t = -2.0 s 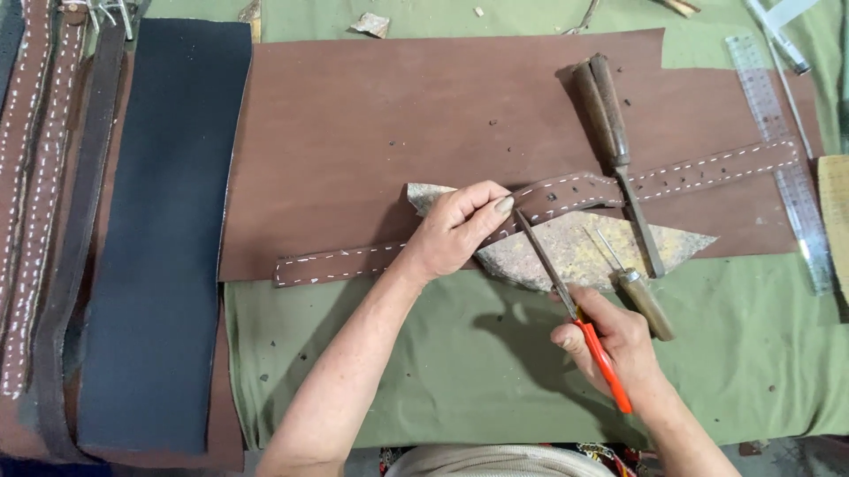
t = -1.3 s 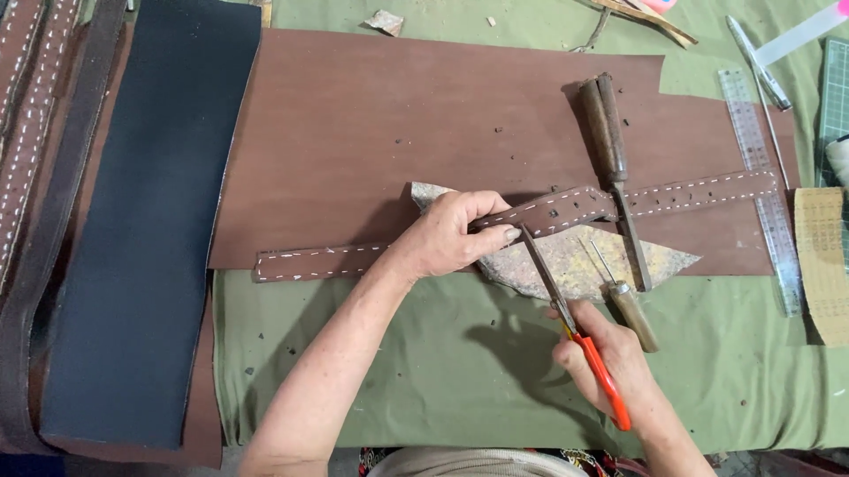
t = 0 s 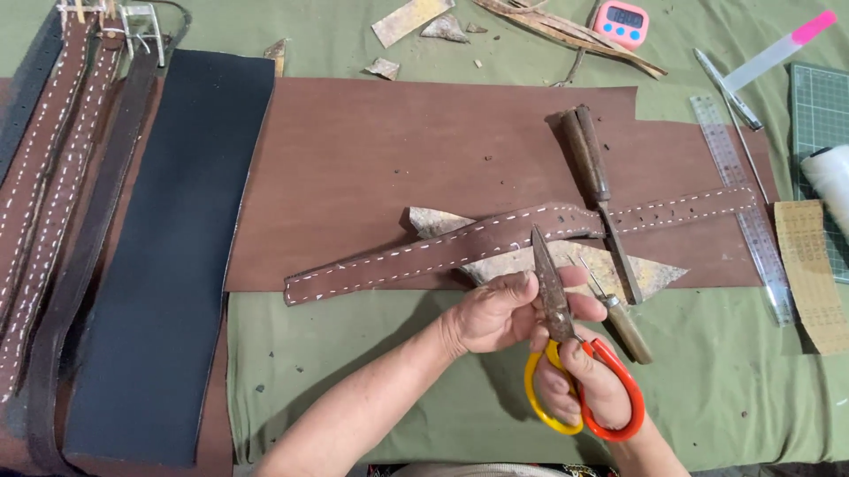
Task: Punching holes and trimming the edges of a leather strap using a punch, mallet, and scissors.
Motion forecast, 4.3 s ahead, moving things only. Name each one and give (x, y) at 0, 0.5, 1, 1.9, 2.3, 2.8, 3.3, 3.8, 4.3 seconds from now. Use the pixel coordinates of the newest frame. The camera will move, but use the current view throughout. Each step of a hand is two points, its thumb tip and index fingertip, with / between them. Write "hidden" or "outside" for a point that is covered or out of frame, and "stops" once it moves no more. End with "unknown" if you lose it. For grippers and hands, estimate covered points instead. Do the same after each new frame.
scissors with red and yellow handles: (558, 322) (554, 329) (568, 325) (542, 333) (540, 335) (539, 345) (544, 342) (547, 347) (549, 347)
brown stitched leather strap with punched holes: (515, 231) (515, 231) (530, 230) (513, 246) (512, 242) (507, 238) (513, 243) (518, 243) (520, 247)
left hand: (535, 281)/(584, 280) (538, 286)/(567, 303) (529, 264)/(534, 278) (502, 241)/(507, 239) (495, 239)/(511, 266) (492, 231)/(504, 263) (499, 242)/(513, 257) (505, 248)/(509, 257) (510, 256)/(494, 233)
right hand: (569, 345)/(535, 351) (558, 353)/(560, 288) (556, 342)/(544, 343) (549, 358)/(519, 351) (547, 350)/(518, 351) (563, 370)/(513, 362) (584, 358)/(520, 367) (590, 356)/(521, 373) (578, 357)/(523, 373)

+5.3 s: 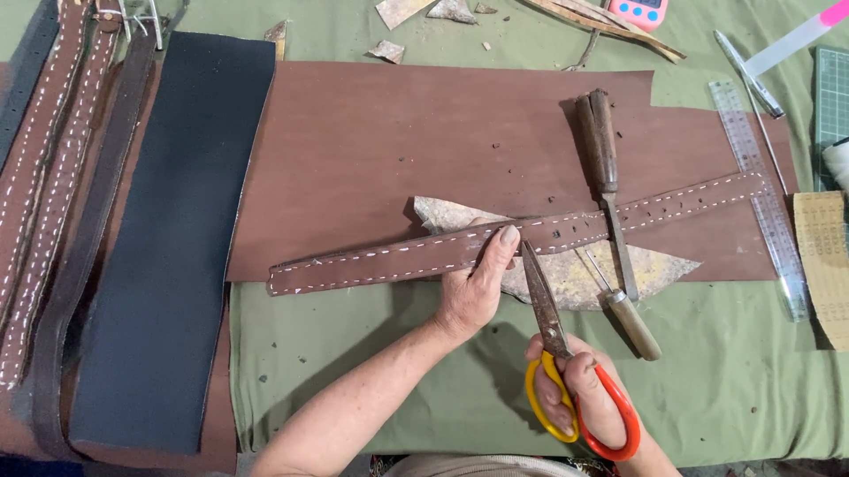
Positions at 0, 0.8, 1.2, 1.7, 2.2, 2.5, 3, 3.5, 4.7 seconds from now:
brown stitched leather strap with punched holes: (524, 237) (524, 240) (526, 240) (530, 238) (540, 243) (535, 235) (537, 229) (537, 229) (530, 250)
left hand: (511, 239)/(520, 248) (511, 230)/(518, 253) (514, 229)/(517, 254) (515, 230)/(513, 258) (528, 247)/(539, 240) (529, 257)/(551, 269) (542, 288)/(590, 281) (543, 282)/(568, 300) (518, 246)/(528, 257)
right hand: (583, 351)/(528, 360) (561, 359)/(530, 350) (566, 357)/(531, 347) (561, 354)/(539, 343) (544, 349)/(553, 366) (555, 348)/(541, 351) (579, 346)/(541, 364) (550, 351)/(531, 367) (580, 366)/(553, 387)

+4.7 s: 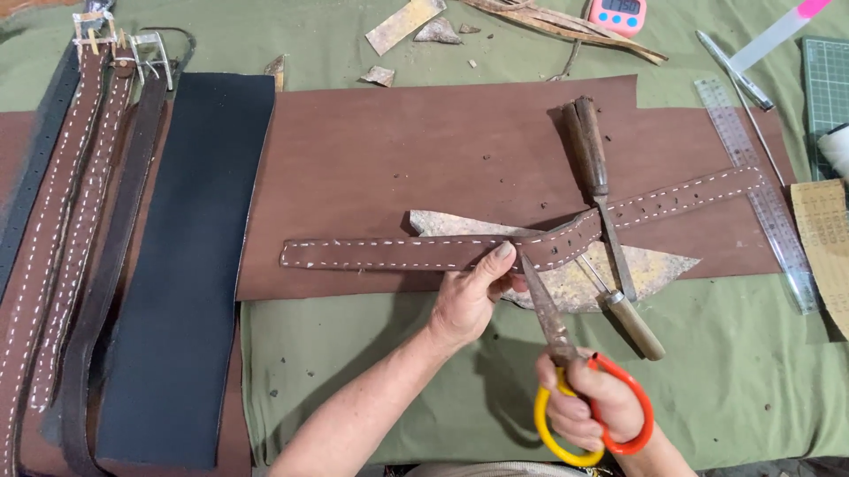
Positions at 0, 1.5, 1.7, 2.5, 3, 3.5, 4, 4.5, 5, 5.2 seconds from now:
scissors with red and yellow handles: (558, 342) (585, 353) (576, 350) (572, 354) (568, 354) (564, 353) (566, 347) (555, 350) (562, 348) (564, 351)
brown stitched leather strap with punched holes: (521, 253) (548, 244) (540, 245) (541, 246) stops
left hand: (509, 251)/(519, 261) (538, 262)/(532, 245) (535, 262)/(530, 242) (529, 266)/(519, 251) (534, 268)/(532, 254) (531, 267)/(529, 251) (534, 309)/(541, 302) (536, 311)/(570, 317) (560, 333)/(549, 360) (514, 276)/(504, 261)
right hand: (576, 365)/(552, 388) (632, 367)/(556, 379) (622, 364)/(550, 377) (615, 360)/(546, 378) (592, 364)/(538, 376) (591, 361)/(536, 380) (598, 350)/(539, 374) (587, 357)/(556, 306) (564, 369)/(541, 388) (570, 372)/(545, 394)

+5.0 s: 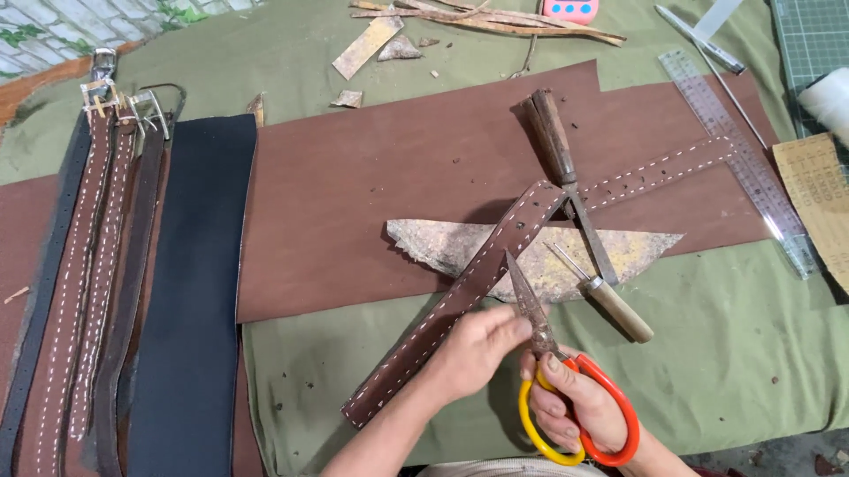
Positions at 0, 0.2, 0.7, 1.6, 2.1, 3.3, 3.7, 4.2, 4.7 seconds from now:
scissors with red and yellow handles: (541, 337) (541, 340) (538, 341) (540, 342) (540, 350) (532, 346) (526, 345) (534, 344) (547, 354)
brown stitched leather strap with punched holes: (505, 242) (505, 242) (491, 247) (493, 249) (491, 259) (488, 253) (488, 253) (488, 253) (492, 261)
left hand: (530, 322)/(527, 350) (471, 272)/(460, 258) (478, 252)/(489, 246) (476, 257)/(486, 251) (473, 264)/(473, 276) (498, 312)/(537, 299) (500, 306)/(533, 306) (506, 338)/(513, 338) (485, 273)/(490, 265)
right hand: (544, 357)/(525, 379) (547, 360)/(527, 384) (557, 350)/(517, 369) (559, 347)/(519, 371) (563, 356)/(522, 383) (549, 361)/(522, 389) (537, 356)/(548, 415) (539, 361)/(522, 384) (564, 369)/(542, 397)

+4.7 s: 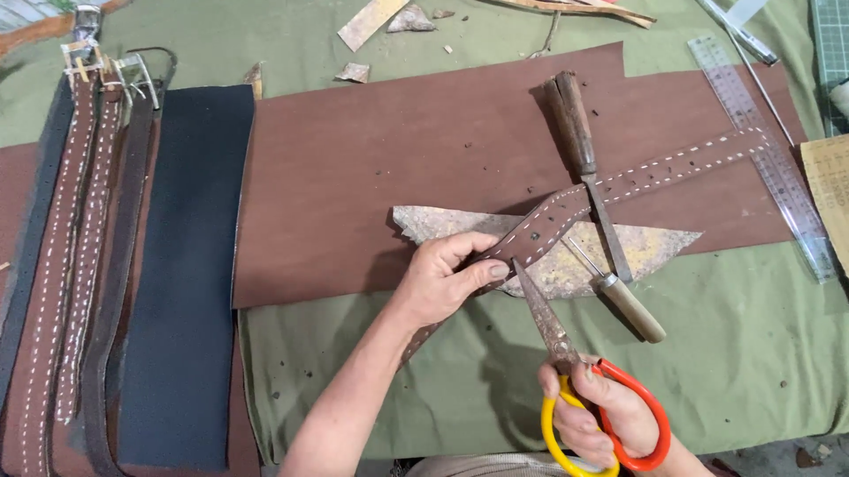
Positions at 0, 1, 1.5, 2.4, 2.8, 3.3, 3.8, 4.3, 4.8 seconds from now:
scissors with red and yellow handles: (561, 351) (620, 318) (608, 292) (590, 362) (579, 356) (579, 345) stops
brown stitched leather strap with punched holes: (512, 254) (506, 256) (511, 257) (508, 257) (509, 254) (513, 237) (524, 224) (521, 236) (517, 242)
left hand: (504, 267)/(508, 258) (499, 269)/(504, 256) (503, 276)/(513, 264) (498, 271)/(508, 253) (497, 268)/(507, 248) (500, 250)/(513, 229) (507, 237)/(518, 218) (503, 245)/(516, 238) (496, 247)/(505, 252)
right hand: (579, 368)/(554, 395) (605, 354)/(636, 294) (609, 325)/(631, 272) (627, 383)/(559, 382) (614, 369)/(552, 389) (620, 349)/(552, 376) (618, 346)/(547, 360) (612, 352)/(546, 366) (600, 355)/(554, 376)

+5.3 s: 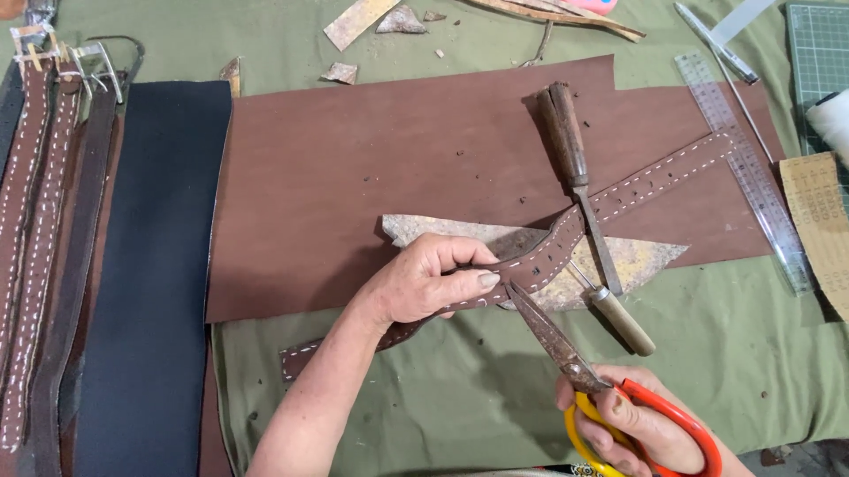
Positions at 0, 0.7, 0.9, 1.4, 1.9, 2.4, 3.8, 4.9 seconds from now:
scissors with red and yellow handles: (578, 372) (546, 342) (546, 350) (546, 366) (540, 374) (560, 371) (564, 375) (543, 360)
brown stitched leather strap with punched holes: (515, 276) (497, 263) (497, 263) (497, 263) (497, 263) (505, 265) (506, 274) (494, 259)
left hand: (493, 277)/(496, 293) (448, 241)/(452, 228) (482, 335)/(490, 328) (516, 334)/(560, 332) (516, 338)/(560, 341) (488, 274)/(504, 285) (488, 279)/(496, 298) (497, 308)/(536, 294)
right hand: (604, 393)/(558, 409) (567, 358)/(537, 387) (568, 361)/(536, 392) (574, 384)/(544, 386) (548, 400)/(533, 416) (585, 389)/(556, 417) (574, 401)/(540, 404) (562, 372)/(532, 397)

